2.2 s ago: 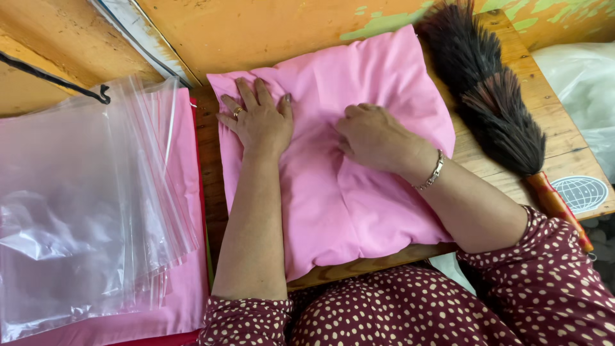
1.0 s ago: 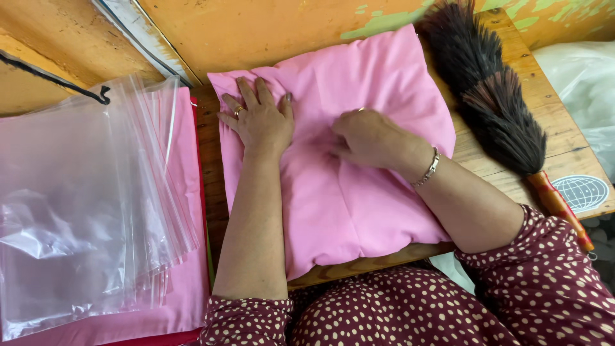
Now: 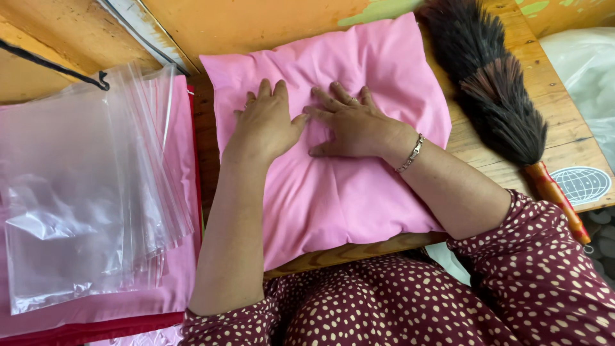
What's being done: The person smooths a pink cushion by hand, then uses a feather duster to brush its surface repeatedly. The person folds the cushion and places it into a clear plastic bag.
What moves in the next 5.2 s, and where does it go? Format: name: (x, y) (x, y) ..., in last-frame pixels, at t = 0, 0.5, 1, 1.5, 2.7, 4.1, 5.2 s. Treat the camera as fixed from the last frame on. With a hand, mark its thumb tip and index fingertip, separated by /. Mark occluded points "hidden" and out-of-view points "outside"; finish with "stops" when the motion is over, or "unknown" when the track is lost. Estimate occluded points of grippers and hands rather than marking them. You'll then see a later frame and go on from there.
left hand: (303, 120)/(280, 86) (314, 146)/(301, 115) (309, 144)/(299, 121) (308, 140)/(300, 116) (314, 99)/(301, 92) (309, 109)/(296, 83) (308, 115)/(289, 78)
right hand: (309, 154)/(304, 108) (318, 148)/(310, 123) (368, 99)/(358, 67) (343, 94)/(335, 69) (337, 106)/(333, 97) (333, 115)/(337, 95) (307, 112)/(300, 88)

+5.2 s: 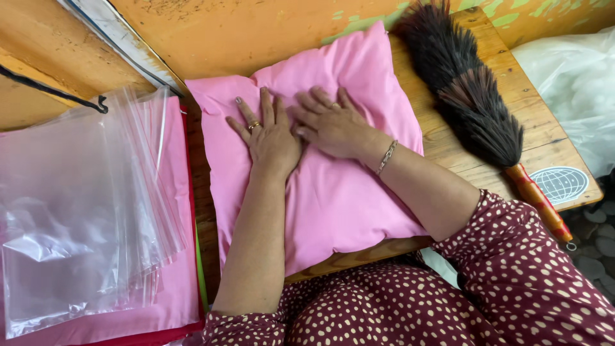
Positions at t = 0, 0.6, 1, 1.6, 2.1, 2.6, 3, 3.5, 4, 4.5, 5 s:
left hand: (296, 130)/(276, 96) (279, 119)/(263, 100) (276, 121)/(258, 102) (276, 121)/(260, 103) (278, 113)/(258, 94) (298, 126)/(293, 115) (302, 123)/(288, 104) (260, 108)/(234, 97) (267, 109)/(238, 97) stops
right hand: (294, 127)/(287, 105) (314, 113)/(307, 90) (303, 128)/(293, 105) (308, 127)/(300, 106) (305, 147)/(298, 143) (298, 118)/(291, 97) (307, 115)/(304, 109) (321, 101)/(321, 71) (343, 97)/(343, 68) (310, 143)/(307, 108) (324, 173)/(302, 132)

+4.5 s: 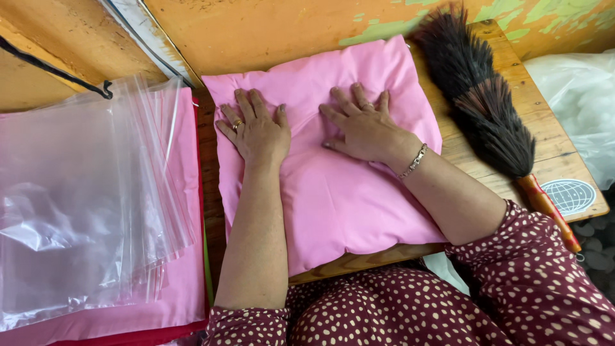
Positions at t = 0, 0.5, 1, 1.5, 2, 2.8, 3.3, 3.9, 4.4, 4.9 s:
pink cushion: (327, 158) (327, 153) (327, 152) (327, 155) (328, 154) (328, 155) (327, 154) (331, 157) (336, 159) (337, 140)
left hand: (282, 107)/(250, 92) (281, 107)/(250, 92) (281, 106)/(250, 92) (282, 107)/(251, 93) (282, 107)/(253, 93) (282, 111)/(256, 94) (283, 108)/(253, 91) (325, 144)/(305, 125) (335, 226)/(305, 210) (332, 194)/(321, 172)
right hand: (324, 143)/(323, 108) (336, 174)/(315, 132) (343, 162)/(318, 135) (331, 185)/(298, 156) (326, 180)/(303, 146) (339, 118)/(346, 79) (331, 121)/(332, 86) (339, 182)/(349, 139) (341, 228)/(347, 183) (334, 233)/(331, 189)

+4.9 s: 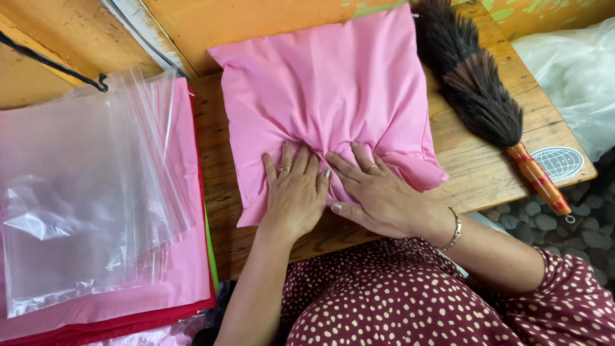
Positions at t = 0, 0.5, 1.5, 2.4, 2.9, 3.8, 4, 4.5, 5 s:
pink cushion: (329, 120) (333, 117) (314, 137) stops
left hand: (327, 174)/(316, 155) (327, 177)/(319, 165) (330, 132)/(320, 101) (311, 121)/(293, 90) (307, 122)/(290, 90) (307, 116)/(288, 89) (297, 102)/(282, 87) (303, 99)/(283, 90) (305, 100)/(282, 91)
right hand: (330, 209)/(326, 169) (364, 158)/(354, 139) (350, 166)/(348, 145) (311, 146)/(308, 121) (295, 129)/(291, 107) (312, 120)/(306, 99) (337, 87)/(339, 59) (326, 102)/(322, 82) (310, 144)/(299, 132)

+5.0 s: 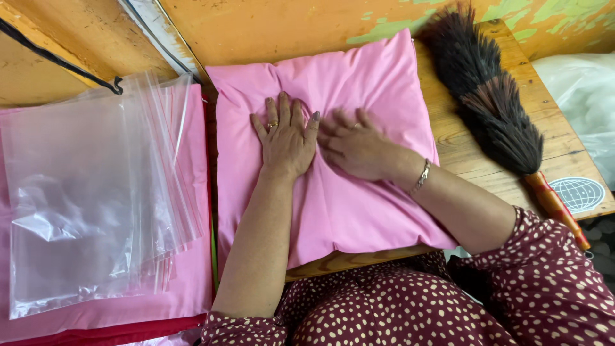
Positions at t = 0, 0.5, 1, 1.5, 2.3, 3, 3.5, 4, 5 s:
pink cushion: (325, 150) (328, 157) (353, 123) (359, 127) (361, 128) (359, 125) (359, 130) (354, 131) (360, 130)
feather duster: (497, 116) (497, 116) (497, 116) (497, 116) (497, 116) (497, 116) (493, 111) (360, 180) (489, 88)
left hand: (319, 113)/(296, 102) (323, 131)/(296, 101) (328, 122)/(301, 96) (342, 135)/(327, 107) (344, 140)/(330, 108) (345, 140)/(330, 110) (333, 119)/(309, 100) (297, 132)/(279, 111) (308, 126)/(286, 106)
right hand: (321, 158)/(311, 145) (388, 120)/(387, 86) (401, 79)/(430, 30) (360, 163)/(369, 122) (374, 172)/(370, 166) (384, 156)/(383, 134) (506, 138)/(504, 114) (407, 202)/(374, 171) (519, 107)/(499, 97)

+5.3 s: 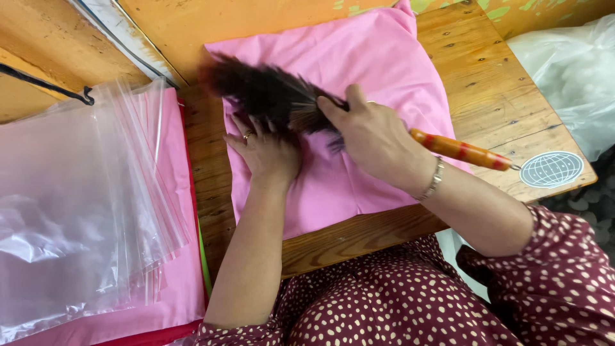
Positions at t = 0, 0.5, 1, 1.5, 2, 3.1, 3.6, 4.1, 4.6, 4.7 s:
feather duster: (322, 113) (474, 75) (390, 138) (363, 167) (455, 94) (492, 81) (441, 94) (388, 158) (362, 102) (321, 108)
left hand: (288, 129)/(264, 108) (288, 120)/(264, 102) (283, 124)/(260, 105) (234, 113)/(231, 91) (229, 111)/(235, 90) (302, 121)/(274, 99) (294, 115)/(272, 98) (254, 104)/(245, 87) (301, 123)/(268, 101) (297, 126)/(265, 104)
right hand: (351, 124)/(322, 98) (497, 88)/(485, 65) (420, 154)/(396, 123) (400, 177)/(375, 152) (482, 114)/(470, 87) (508, 99)/(496, 82) (467, 110)/(455, 91) (425, 169)/(398, 149) (397, 114)/(377, 93) (354, 116)/(330, 92)

